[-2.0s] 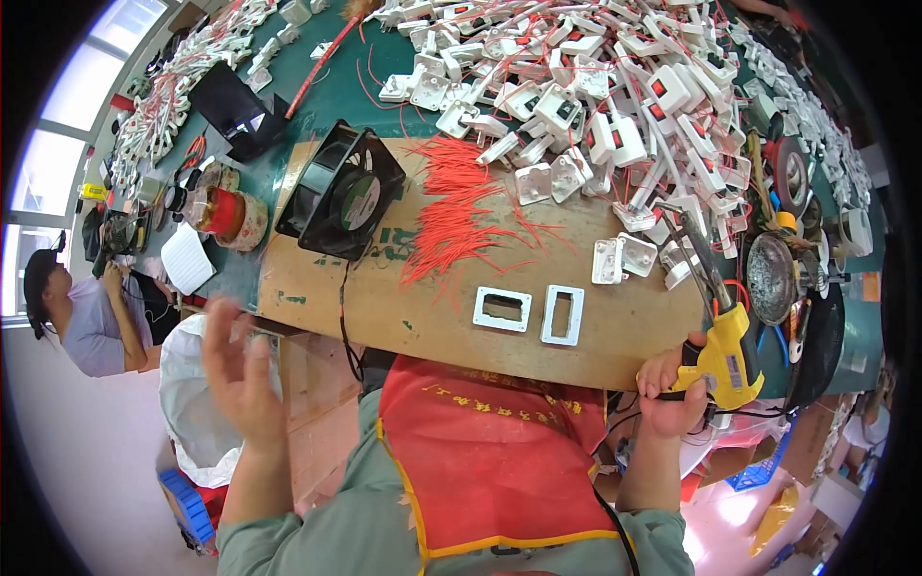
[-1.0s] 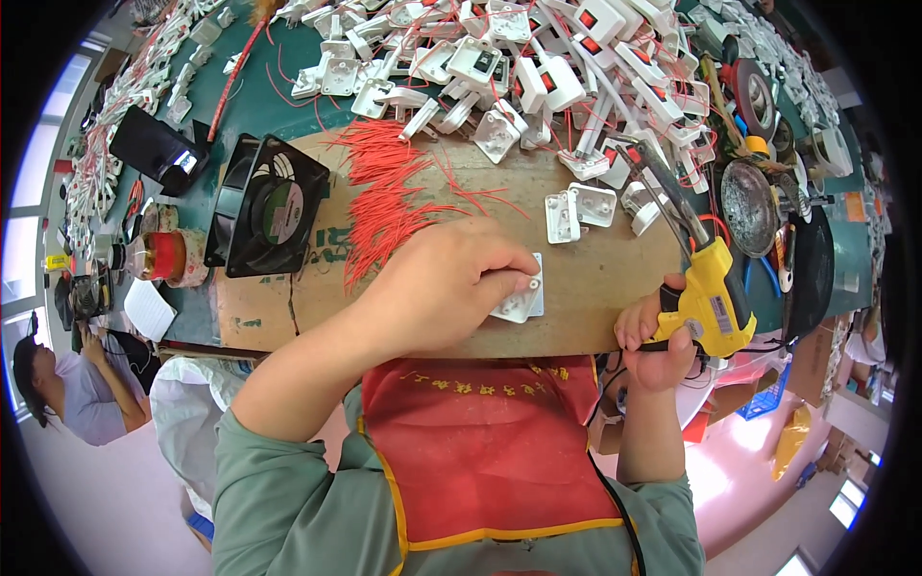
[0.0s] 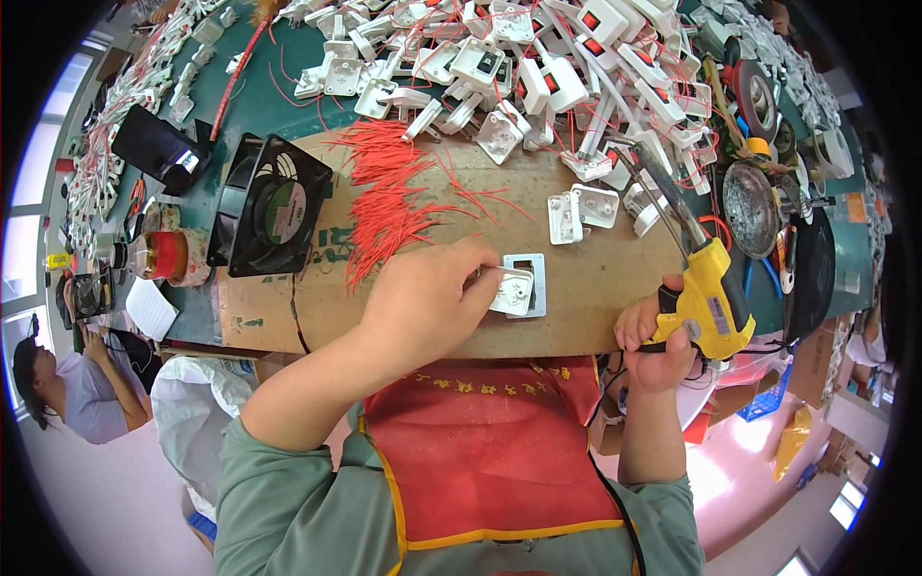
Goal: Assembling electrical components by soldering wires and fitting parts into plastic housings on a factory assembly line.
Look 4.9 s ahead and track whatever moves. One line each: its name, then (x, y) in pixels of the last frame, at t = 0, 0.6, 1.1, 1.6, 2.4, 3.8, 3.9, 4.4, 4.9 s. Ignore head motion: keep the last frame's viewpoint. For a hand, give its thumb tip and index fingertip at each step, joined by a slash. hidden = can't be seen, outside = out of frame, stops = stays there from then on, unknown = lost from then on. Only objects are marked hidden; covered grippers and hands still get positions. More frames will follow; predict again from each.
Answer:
yellow soldering gun: (706, 278) (707, 299) (704, 293) (696, 290) (688, 285) (684, 282) (684, 281) (686, 279) (700, 283)
white switch housing with tube and wires: hidden hidden hidden hidden hidden hidden hidden outside (460, 281)
left hand: (494, 280)/(489, 266) (494, 285)/(481, 280) (494, 285)/(481, 280) (510, 153)/(496, 136) outside outside outside outside (445, 327)/(440, 303)
right hand: (685, 338)/(665, 270) (682, 365)/(668, 293) (683, 359)/(668, 291) (680, 352)/(659, 287) (674, 349)/(651, 287) (664, 348)/(650, 282) (669, 345)/(648, 282) (669, 340)/(644, 281) (680, 344)/(660, 279)

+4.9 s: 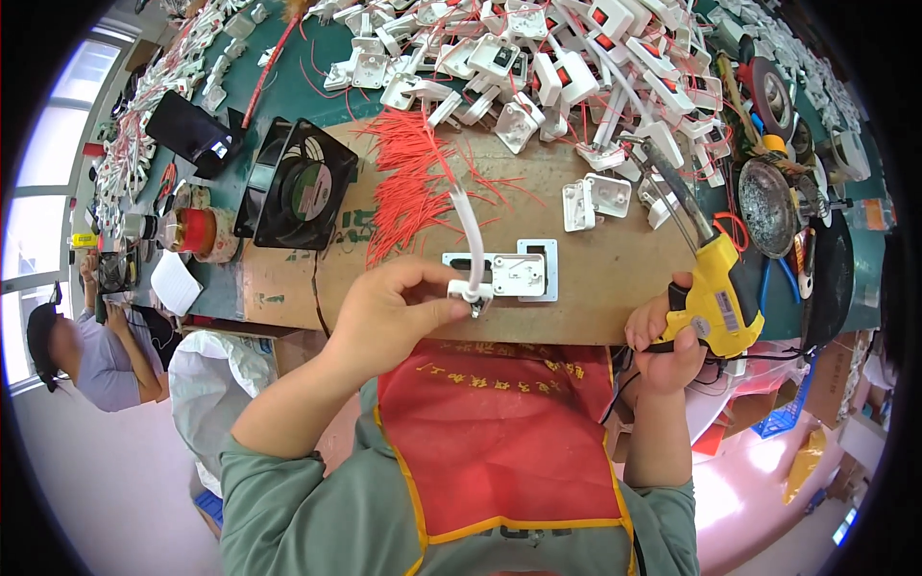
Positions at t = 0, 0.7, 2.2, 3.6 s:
yellow soldering gun: (713, 275) (719, 273) (720, 281) (670, 352)
white switch housing with tube and wires: (474, 262) (461, 240) (466, 235) (466, 235)
left hand: (458, 308)/(455, 285) (459, 273)/(453, 250) (439, 310)/(436, 298) (512, 284)/(514, 274)
right hand: (691, 336)/(674, 272) (697, 332)/(677, 270) (697, 340)/(681, 272) (657, 429)/(639, 353)

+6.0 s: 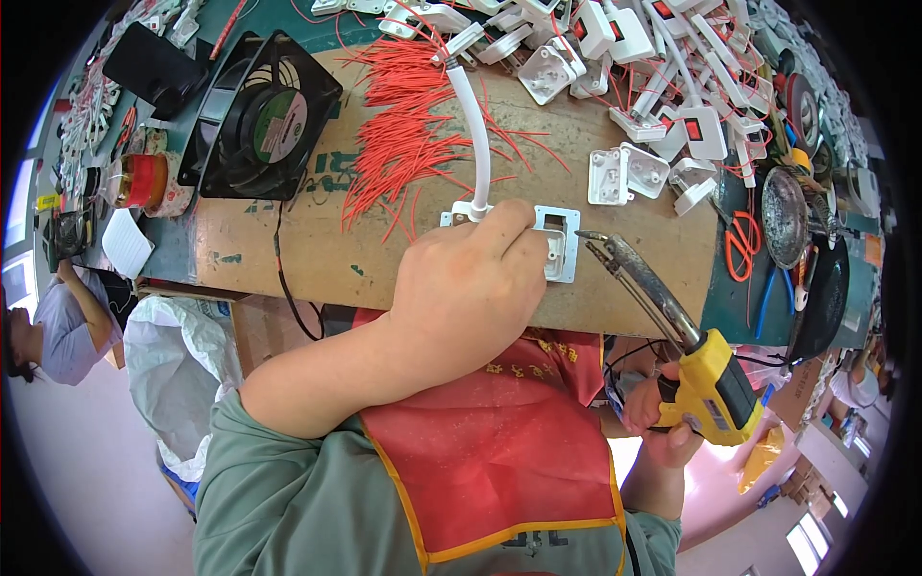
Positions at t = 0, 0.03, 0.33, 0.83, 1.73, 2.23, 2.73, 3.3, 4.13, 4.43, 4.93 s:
yellow soldering gun: (703, 363) (705, 363) (703, 365) (700, 363) (704, 357) (704, 358) (698, 359) (693, 357) (648, 367) (640, 361) (637, 357)
left hand: (525, 261)/(522, 259) (525, 261)/(522, 260) (525, 262)/(522, 260) (526, 262)/(523, 257) (429, 270)/(421, 246) (455, 267)/(457, 253) (492, 279)/(502, 267) (487, 287)/(501, 278) (468, 261)/(469, 249) stops
right hand: (684, 443)/(661, 358) (685, 444)/(663, 359) (684, 446)/(663, 359) (684, 446)/(658, 358) (685, 439)/(663, 351) (680, 440)/(660, 358) (675, 440)/(655, 355) (673, 443)/(649, 353) (628, 447)/(610, 384) (620, 450)/(604, 366) (618, 448)/(603, 369)

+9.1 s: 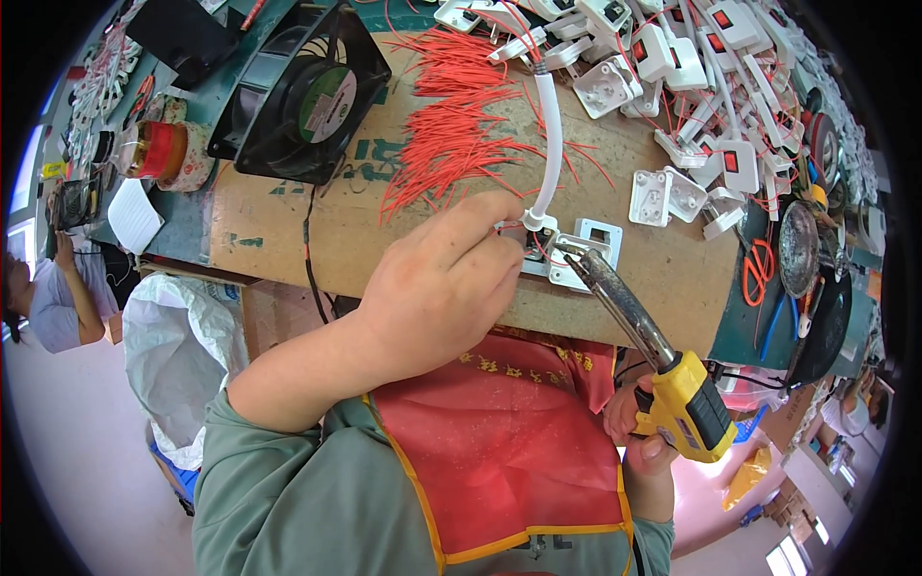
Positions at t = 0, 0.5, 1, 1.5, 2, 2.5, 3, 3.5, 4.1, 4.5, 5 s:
yellow soldering gun: (680, 382) (684, 378) (684, 379) (681, 382) (678, 382) (674, 385) (668, 384) (663, 382) (656, 379) stops
short red wire: hidden hidden (441, 218) (449, 219) (445, 262) (470, 271) (497, 263) (525, 255) stops
left hand: (503, 262)/(510, 252) (437, 203)/(426, 184) (413, 198)/(412, 191) (408, 235)/(426, 213) (422, 276)/(422, 257) (444, 283)/(452, 271) (453, 299)/(474, 273) (506, 268)/(513, 264) stops
right hand: (652, 456)/(636, 380) (657, 455)/(641, 368) (657, 456)/(641, 369) (656, 456)/(640, 369) (651, 459)/(638, 371) (650, 462)/(635, 374) (645, 458)/(630, 403) (642, 459)/(629, 378) (633, 450)/(624, 392) (633, 454)/(621, 381) (633, 454)/(621, 391)

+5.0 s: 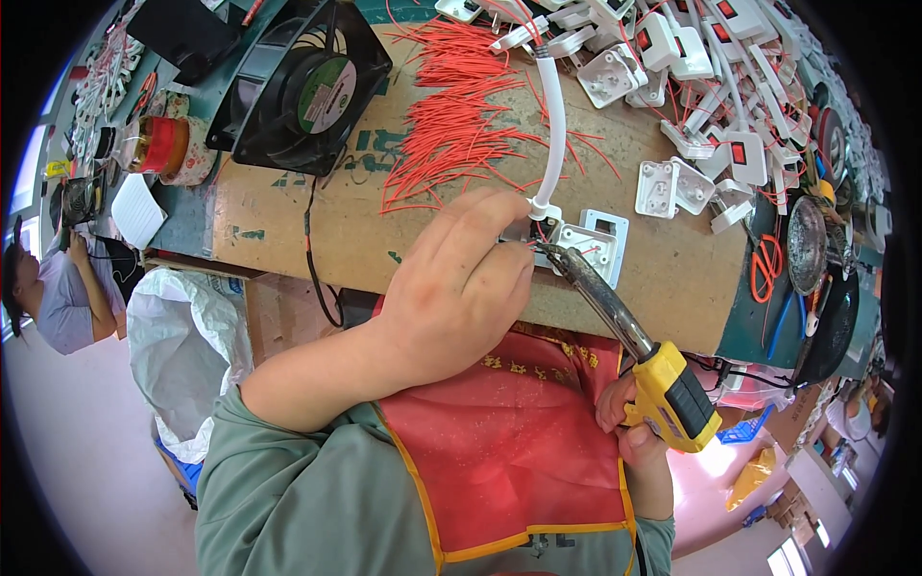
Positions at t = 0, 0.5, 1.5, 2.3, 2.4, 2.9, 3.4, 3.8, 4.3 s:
yellow soldering gun: (658, 370) (662, 374) (724, 392) (701, 405) (695, 408) (675, 413) (681, 413) (673, 412) (671, 408)
short red wire: (534, 246) (535, 246) (518, 256) (584, 263) stops
left hand: (511, 258)/(515, 253) (511, 260)/(515, 252) (482, 272)/(489, 252) (565, 271)/(568, 258) (564, 271)/(565, 257) (559, 265)/(553, 257) stops
right hand: (637, 452)/(626, 387) (641, 454)/(627, 377) (688, 461)/(686, 371) (670, 470)/(670, 379) (664, 471)/(665, 381) (639, 463)/(642, 434) (647, 460)/(649, 439) (637, 455)/(640, 437) (634, 447)/(634, 431)

